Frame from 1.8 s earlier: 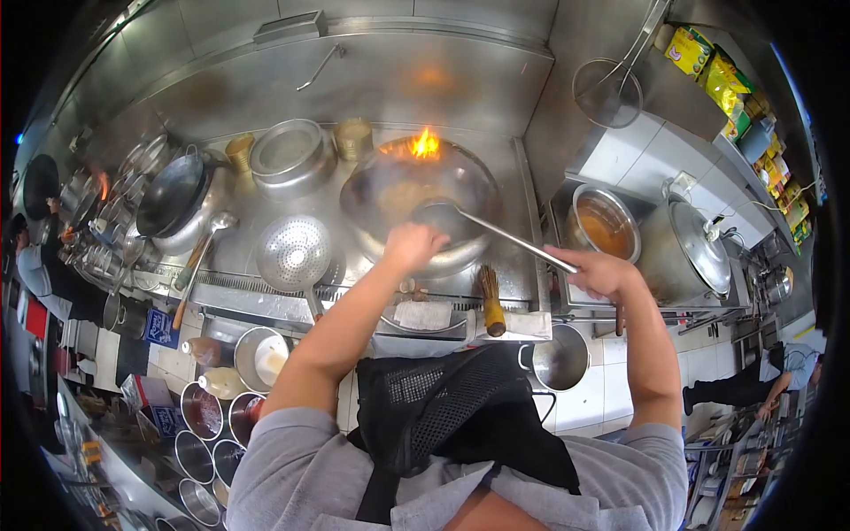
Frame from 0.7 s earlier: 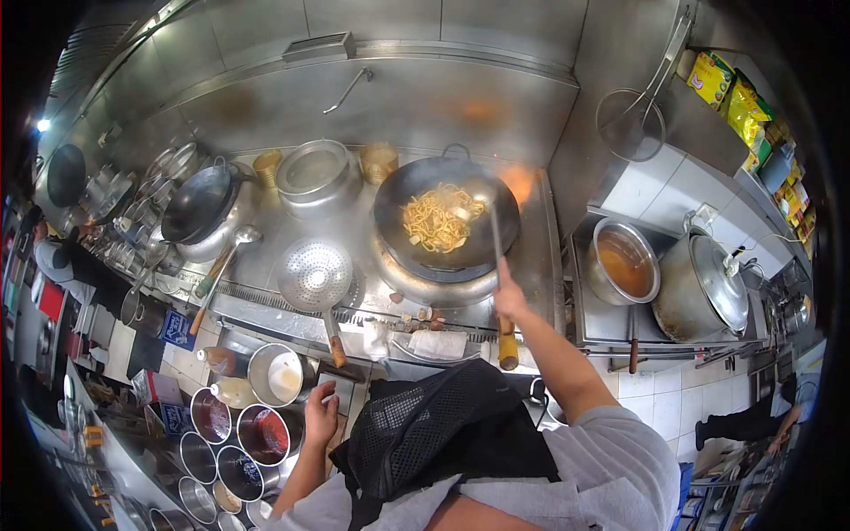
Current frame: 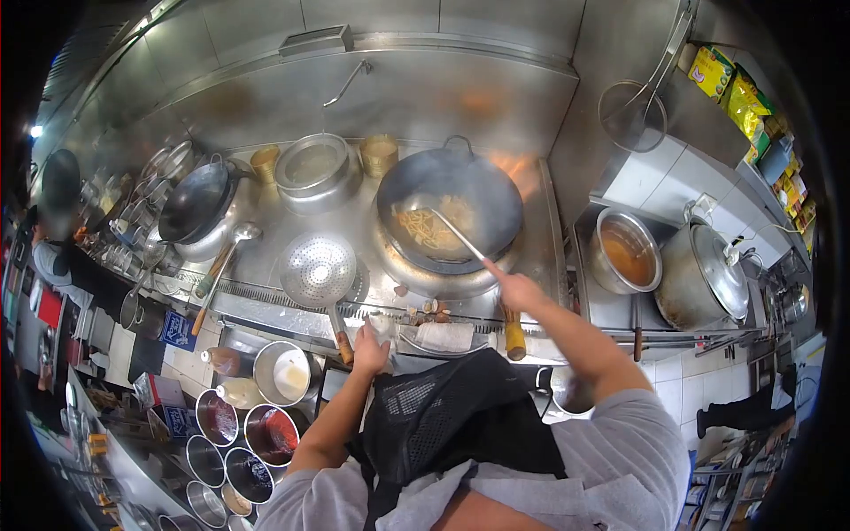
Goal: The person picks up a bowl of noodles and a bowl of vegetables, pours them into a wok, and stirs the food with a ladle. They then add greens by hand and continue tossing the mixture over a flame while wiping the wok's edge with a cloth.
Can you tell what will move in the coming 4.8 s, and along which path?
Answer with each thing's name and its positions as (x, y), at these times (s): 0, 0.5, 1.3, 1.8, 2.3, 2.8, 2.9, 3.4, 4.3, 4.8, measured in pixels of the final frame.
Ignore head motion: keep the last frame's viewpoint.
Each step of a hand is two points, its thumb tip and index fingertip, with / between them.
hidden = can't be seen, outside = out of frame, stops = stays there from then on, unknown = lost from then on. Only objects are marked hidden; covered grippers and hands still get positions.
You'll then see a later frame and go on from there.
black wok: (449, 207) (449, 207) (448, 207) (443, 239) (448, 213) (447, 212) (446, 220) (446, 224) (451, 208) (451, 208)
long-handled steel ladle: (469, 246) (523, 252) (511, 280) (493, 259) (505, 270) (503, 271) (491, 257) (492, 260) (492, 243) (471, 235)
white cloth: (381, 328) (377, 324) (436, 267) (426, 323) (435, 275) (436, 269) (431, 293) (435, 294) (331, 343) (370, 346)
left hand: (387, 340)/(369, 316) (387, 329)/(371, 313) (440, 256)/(443, 257) (435, 303)/(434, 296) (438, 269)/(441, 270) (438, 260)/(442, 264) (436, 283)/(437, 281) (440, 283)/(442, 281) (313, 326)/(332, 328) (353, 331)/(367, 331)
right hand: (512, 285)/(490, 255) (557, 306)/(550, 270) (559, 336)/(543, 295) (529, 323)/(523, 284) (550, 321)/(534, 284) (547, 320)/(530, 282) (537, 318)/(522, 280) (536, 319)/(523, 283) (494, 276)/(503, 247) (488, 264)/(489, 233)

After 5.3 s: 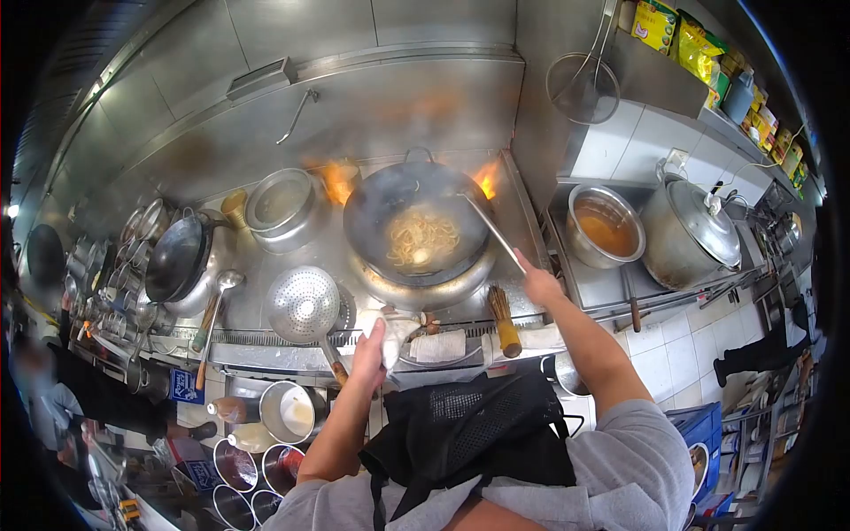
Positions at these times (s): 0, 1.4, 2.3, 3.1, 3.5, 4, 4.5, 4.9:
black wok: (418, 222) (418, 219) (418, 228) (416, 257) (417, 236) (419, 240) (415, 238) (417, 215)
long-handled steel ladle: (495, 232) (488, 279) (494, 275) (478, 262) (480, 262) (473, 259) (468, 253) (507, 269)
white cloth: (396, 335) (415, 278) (417, 281) (417, 340) (416, 310) (420, 310) (418, 313) (414, 278)
left hand: (379, 317)/(386, 317) (413, 264)/(417, 266) (418, 269)/(422, 271) (420, 321)/(419, 318) (417, 300)/(420, 299) (419, 299)/(421, 296) (417, 300)/(418, 298) (406, 263)/(418, 272)
right hand: (525, 279)/(516, 245) (541, 318)/(522, 283) (544, 305)/(520, 276) (534, 304)/(514, 271) (533, 305)/(515, 273) (525, 300)/(504, 269) (522, 297)/(502, 264) (555, 306)/(535, 271)

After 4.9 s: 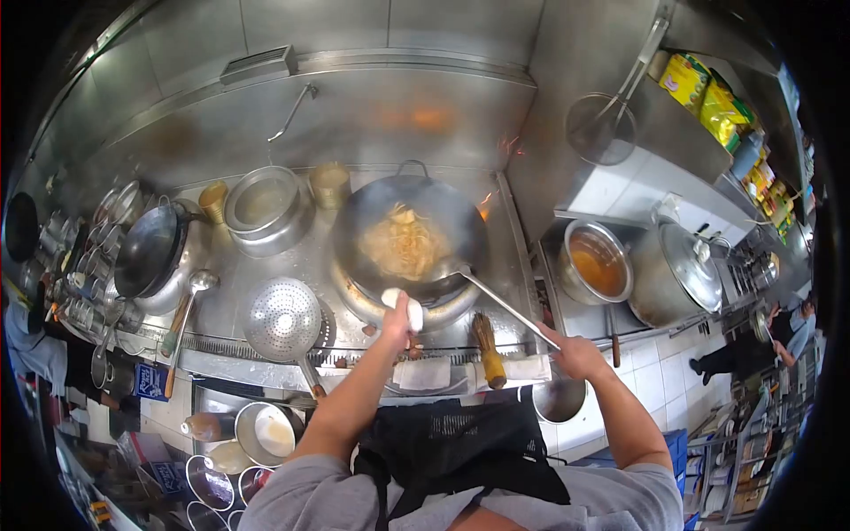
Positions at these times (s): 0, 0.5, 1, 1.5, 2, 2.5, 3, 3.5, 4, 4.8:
black wok: (410, 236) (410, 241) (410, 241) (410, 241) (412, 249) (407, 279) (409, 284) (410, 279) (409, 278) (416, 246)
long-handled steel ladle: (507, 309) (466, 256) (450, 264) (510, 288) (492, 325) (490, 298) (493, 302) (486, 304) (481, 297) (500, 304)
white cloth: (406, 307) (316, 409) (341, 422) (402, 348) (413, 314) (411, 376) (414, 379) (416, 374) (417, 377) (418, 311)
left hand: (400, 290)/(411, 300) (298, 394)/(319, 394) (315, 410)/(333, 405) (387, 327)/(405, 332) (415, 299)/(418, 302) (416, 355)/(415, 351) (416, 357)/(415, 351) (418, 353)/(415, 348) (420, 356)/(418, 352) (420, 300)/(425, 304)
right hand: (552, 350)/(536, 315) (473, 299)/(477, 264) (461, 292)/(459, 259) (544, 335)/(533, 302) (544, 364)/(527, 331) (542, 345)/(525, 309) (542, 344)/(527, 311) (541, 350)/(524, 317) (539, 350)/(518, 317) (551, 341)/(528, 309)

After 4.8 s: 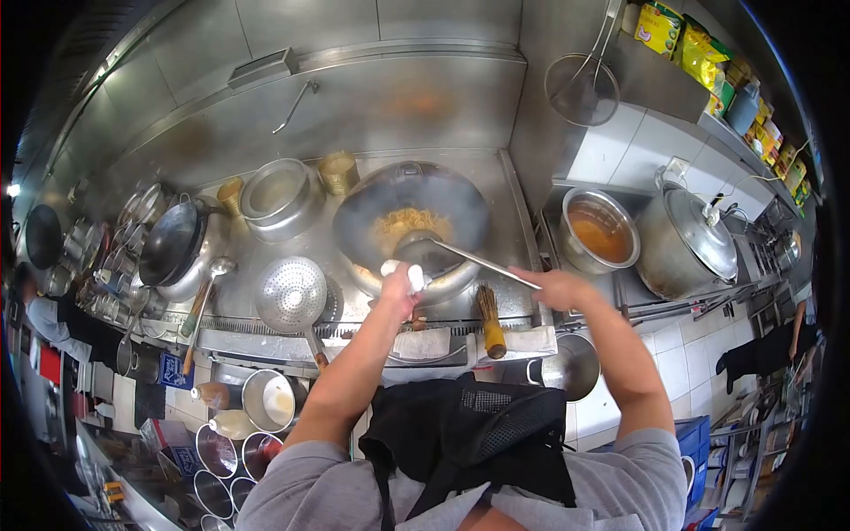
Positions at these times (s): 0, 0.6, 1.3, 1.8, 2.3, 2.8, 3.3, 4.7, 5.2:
black wok: (410, 218) (408, 230) (417, 217) (417, 220) (405, 231) (406, 249) (407, 228) (412, 214) (412, 214)
long-handled steel ladle: (482, 262) (467, 256) (578, 263) (608, 272) (493, 282) (461, 255) (462, 262) (455, 239) (430, 227)
white cloth: (406, 273) (404, 296) (405, 275) (403, 274) (402, 290) (405, 329) (405, 296) hidden hidden
left hand: (407, 263)/(413, 267) (409, 286)/(411, 285) (405, 253)/(411, 262) (408, 255)/(411, 260) (403, 268)/(410, 268) (405, 308)/(408, 303) (408, 286)/(412, 285) (353, 434)/(353, 435) (342, 442)/(342, 440)
right hand: (537, 299)/(511, 265) (524, 294)/(501, 263) (571, 333)/(587, 295) (593, 305)/(611, 280) (542, 322)/(526, 288) (515, 302)/(494, 270) (513, 299)/(489, 270) (474, 276)/(473, 243) (449, 255)/(446, 222)

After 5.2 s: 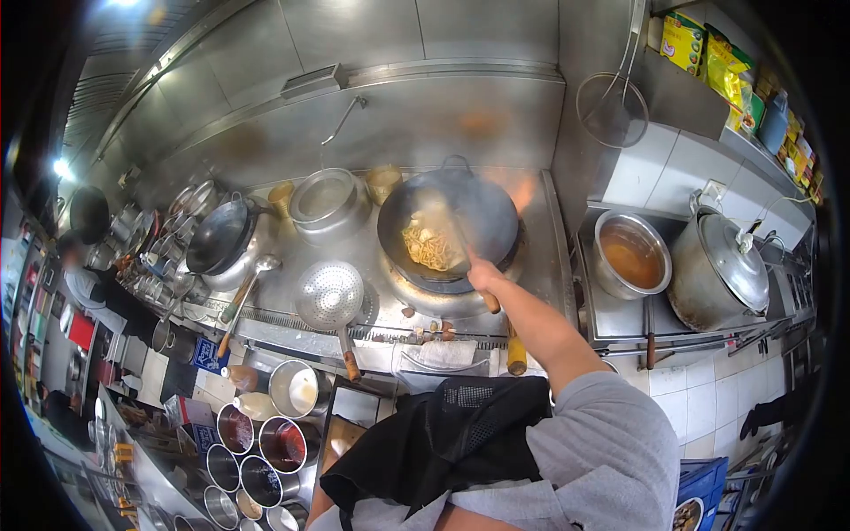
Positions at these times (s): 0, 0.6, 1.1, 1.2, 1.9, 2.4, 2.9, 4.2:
black wok: (448, 228) (448, 228) (442, 227) (444, 228) (436, 260) (437, 264) (434, 264) (436, 235)
long-handled steel ladle: (462, 242) (515, 240) (490, 291) (483, 292) (496, 277) (492, 281) (489, 268) (498, 282)
white cloth: hidden (375, 327) (422, 283) (429, 282) (417, 332) (418, 345) (418, 343) (425, 284)
left hand: (353, 433)/(354, 433) (380, 325)/(381, 319) (419, 265)/(431, 274) (428, 264)/(435, 271) (422, 313)/(423, 313) (422, 322)/(428, 320) (424, 322)/(429, 320) (426, 277)/(432, 282)
right hand: (478, 269)/(478, 238) (551, 297)/(538, 260) (534, 335)/(517, 298) (524, 337)/(506, 300) (549, 329)/(527, 292) (542, 331)/(523, 296) (540, 318)/(520, 284) (547, 319)/(524, 285)

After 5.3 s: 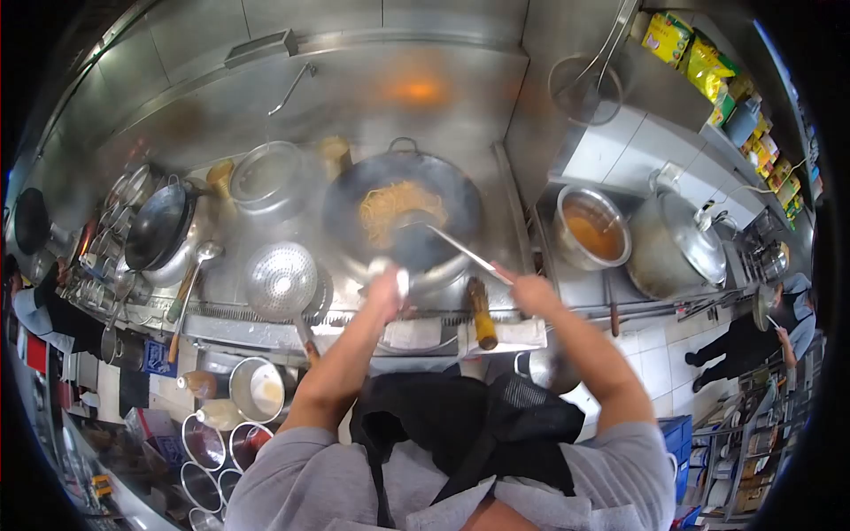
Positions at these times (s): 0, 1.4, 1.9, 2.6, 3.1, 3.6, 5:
long-handled steel ladle: (466, 252) (447, 200) (473, 216) (456, 234) (464, 257) (471, 274) (490, 270)
white cloth: (394, 277) (230, 387) (321, 319) (393, 287) (396, 286) (391, 261) (393, 273)
left hand: (396, 267)/(404, 270) (215, 375)/(228, 368) (314, 307)/(321, 304) (395, 274)/(398, 274) (398, 275)/(402, 277) (394, 244)/(400, 253) (393, 250)/(400, 251)
right hand: (518, 294)/(499, 262) (450, 234)/(455, 206) (522, 261)/(502, 231) (511, 284)/(484, 251) (514, 300)/(494, 266) (501, 329)/(497, 293) (545, 301)/(520, 266)

